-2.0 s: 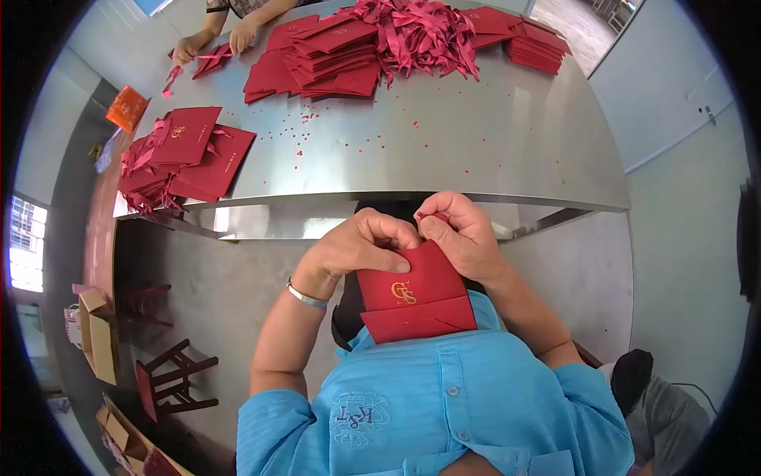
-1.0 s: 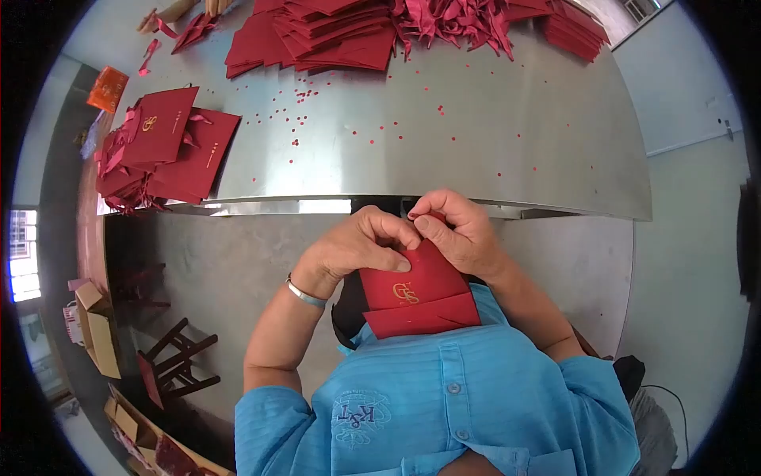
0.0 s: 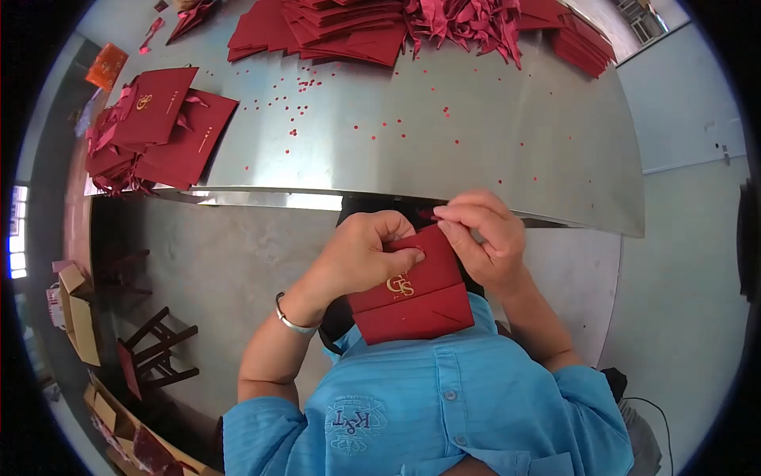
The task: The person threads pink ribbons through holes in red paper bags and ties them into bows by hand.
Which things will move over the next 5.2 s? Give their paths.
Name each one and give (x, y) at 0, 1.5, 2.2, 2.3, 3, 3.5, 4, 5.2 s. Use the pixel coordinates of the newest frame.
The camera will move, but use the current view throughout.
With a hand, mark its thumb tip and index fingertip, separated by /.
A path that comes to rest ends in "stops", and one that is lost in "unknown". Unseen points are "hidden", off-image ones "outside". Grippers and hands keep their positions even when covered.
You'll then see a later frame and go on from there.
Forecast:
red paper bag with gold logo: (411, 290) (408, 298) (436, 304) (441, 306) (443, 306) (436, 292) (442, 292) (452, 181)
pink satin ribbon: (433, 215) (417, 248) (471, 279) (474, 287) (459, 246) (447, 239) (463, 259) (491, 144)
left hand: (418, 258)/(409, 250) (410, 256)/(410, 248) (440, 273)/(445, 259) (443, 280)/(444, 267) (445, 281)/(444, 272) (437, 261)/(433, 242) (447, 255)/(447, 244) (453, 126)/(450, 121)
right hand: (443, 220)/(447, 216) (434, 256)/(444, 256) (459, 252)/(431, 246) (465, 264)/(434, 258) (469, 191)/(456, 169) (485, 224)/(486, 202) (482, 293)/(499, 292) (539, 195)/(543, 168)

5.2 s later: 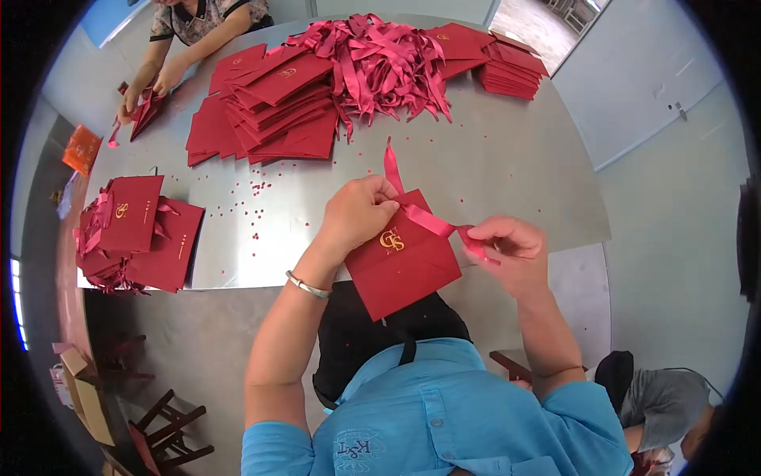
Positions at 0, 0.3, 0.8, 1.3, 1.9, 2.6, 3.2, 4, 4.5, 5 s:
red paper bag with gold logo: (400, 256) (401, 258) (402, 257) (399, 254) (394, 260) (394, 262) (389, 261) (387, 250) stops
pink satin ribbon: (423, 219) (424, 211) (387, 187) (398, 200) (390, 199) (380, 199) (380, 193) (385, 180) stops
left hand: (391, 205)/(388, 200) (394, 204)/(389, 198) (390, 205)/(382, 201) (370, 201)/(376, 186) (346, 231)/(351, 216) (343, 243)/(356, 228) (341, 230)/(347, 212) (347, 220)/(342, 201) (355, 227)/(349, 205) (356, 225)/(358, 218)
right hand: (472, 258)/(468, 235) (468, 210)/(470, 198) (365, 149)/(347, 151) (386, 193)/(380, 191) (393, 207)/(388, 201) (393, 203)/(389, 195) (384, 205)/(381, 195) (390, 195)/(389, 183) (388, 196)/(387, 186) (390, 199)/(389, 189)

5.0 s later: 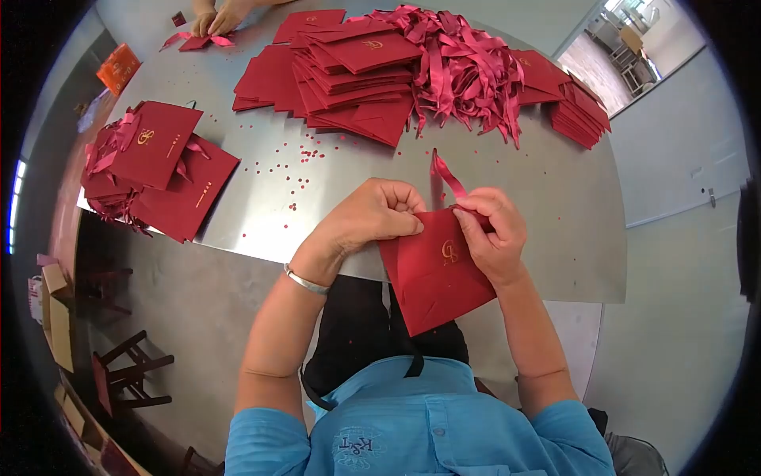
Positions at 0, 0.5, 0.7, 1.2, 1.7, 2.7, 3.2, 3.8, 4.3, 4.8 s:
red paper bag with gold logo: (439, 269) (436, 275) (435, 279) (433, 285) (437, 284) (437, 284) (450, 280) (462, 293) (452, 332) (455, 351)
pink satin ribbon: (459, 194) (452, 196) (453, 199) (459, 217) (463, 216) (441, 189) (454, 236) (486, 316) (465, 363) (461, 385)
left hand: (418, 229)/(422, 221) (421, 233)/(418, 229) (423, 238)/(417, 232) (420, 252)/(416, 241) (423, 254)/(423, 240) (419, 247)/(417, 242) (421, 242)/(421, 236) (427, 277)/(433, 273) (420, 320)/(423, 317) (422, 345)/(423, 343)
right hand: (458, 211)/(465, 202) (456, 215)/(461, 206) (458, 222)/(457, 213) (452, 244)/(452, 246) (450, 253)/(455, 256) (435, 246)/(443, 241) (462, 229)/(463, 224) (503, 242)/(495, 239) (452, 321)/(439, 318) (436, 330)/(438, 329)

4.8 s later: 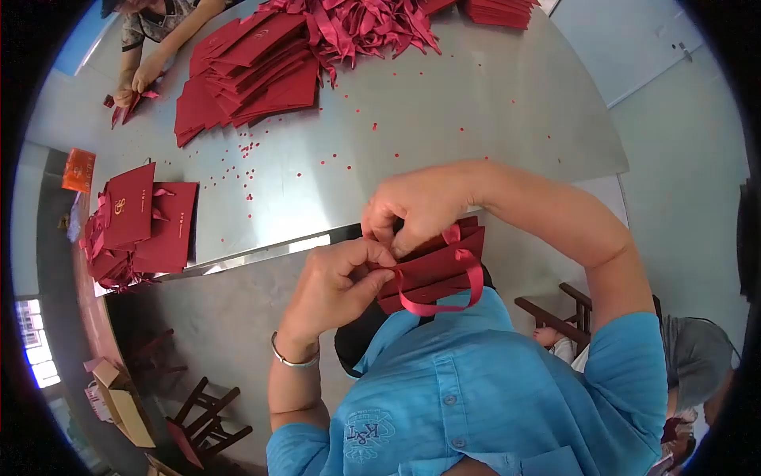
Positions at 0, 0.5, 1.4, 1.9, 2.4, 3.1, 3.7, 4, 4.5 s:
red paper bag with gold logo: (428, 268) (420, 282) (413, 288) (417, 290) (422, 296) (428, 288) (405, 262) (395, 246) (411, 268)
pink satin ribbon: (449, 303) (408, 269) (415, 288) (415, 283) (410, 275) (423, 268) (408, 241) (399, 227) (404, 261)
left hand: (390, 272)/(387, 269) (381, 278)/(382, 266) (385, 299)/(391, 293) (384, 286)/(389, 278) (389, 284)/(396, 276) (392, 280)/(393, 271) (407, 286)/(393, 290) (398, 268)/(391, 261) (388, 280)/(370, 239)
right hand: (400, 252)/(405, 251) (399, 155)/(401, 148) (433, 246)/(431, 234) (420, 178)/(419, 156) (371, 238)/(385, 231) (441, 211)/(450, 228) (416, 222)/(431, 228) (419, 228)/(429, 233) (412, 214)/(420, 220)

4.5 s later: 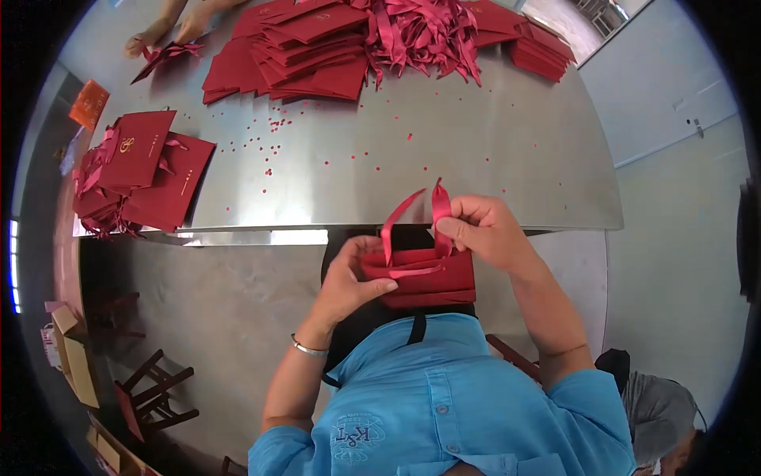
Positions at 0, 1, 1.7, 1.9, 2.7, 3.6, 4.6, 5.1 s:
red paper bag with gold logo: (422, 277) (439, 297) (438, 305) (439, 305) (438, 304) (448, 273) (447, 277) (442, 277)
pink satin ribbon: (416, 269) (434, 258) (423, 262) (425, 264) (434, 275) (445, 227) (445, 227) (438, 228)
left hand: (395, 286)/(383, 243) (421, 278)/(431, 261) (424, 299)/(431, 275) (424, 297)/(433, 274) (419, 297)/(431, 275) (431, 254)/(442, 237) (430, 259)/(439, 243) (423, 261)/(432, 245)
right hand: (437, 224)/(443, 233) (449, 187)/(454, 177) (425, 272)/(429, 265) (427, 270)/(433, 264) (461, 244)/(462, 252) (447, 174)/(452, 172) (424, 158)/(420, 140) (424, 161)/(419, 153)

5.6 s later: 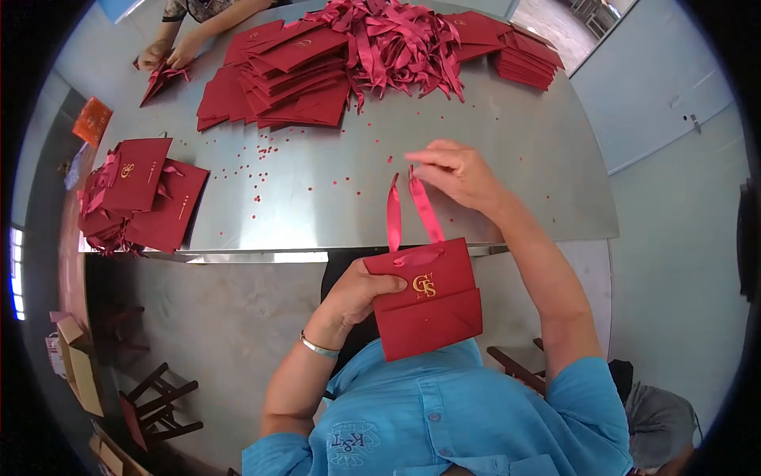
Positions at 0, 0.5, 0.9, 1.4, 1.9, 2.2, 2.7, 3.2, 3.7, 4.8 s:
red paper bag with gold logo: (424, 297) (423, 296) (405, 289) (404, 284) (399, 282) (399, 282) (400, 281) (399, 284) (391, 273) (359, 161)
pink satin ribbon: (417, 253) (416, 255) (393, 242) (391, 244) (389, 242) (389, 240) (388, 244) (392, 249) (378, 219) (285, 136)
left hand: (405, 285)/(414, 262) (402, 276)/(415, 260) (338, 268)/(385, 257) (369, 262)/(383, 250) (364, 260)/(375, 247) (365, 259)/(376, 245) (369, 262)/(378, 248) (383, 273)/(386, 260) (347, 245)/(364, 232) (327, 176)/(311, 174)
right hand: (420, 174)/(411, 163) (434, 336)/(419, 299) (437, 309)/(411, 283) (416, 266)/(409, 246) (416, 237)/(416, 230) (418, 230)/(420, 228) (401, 229)/(404, 226) (376, 227)/(394, 235) (409, 327)/(386, 272) (392, 155)/(408, 107)

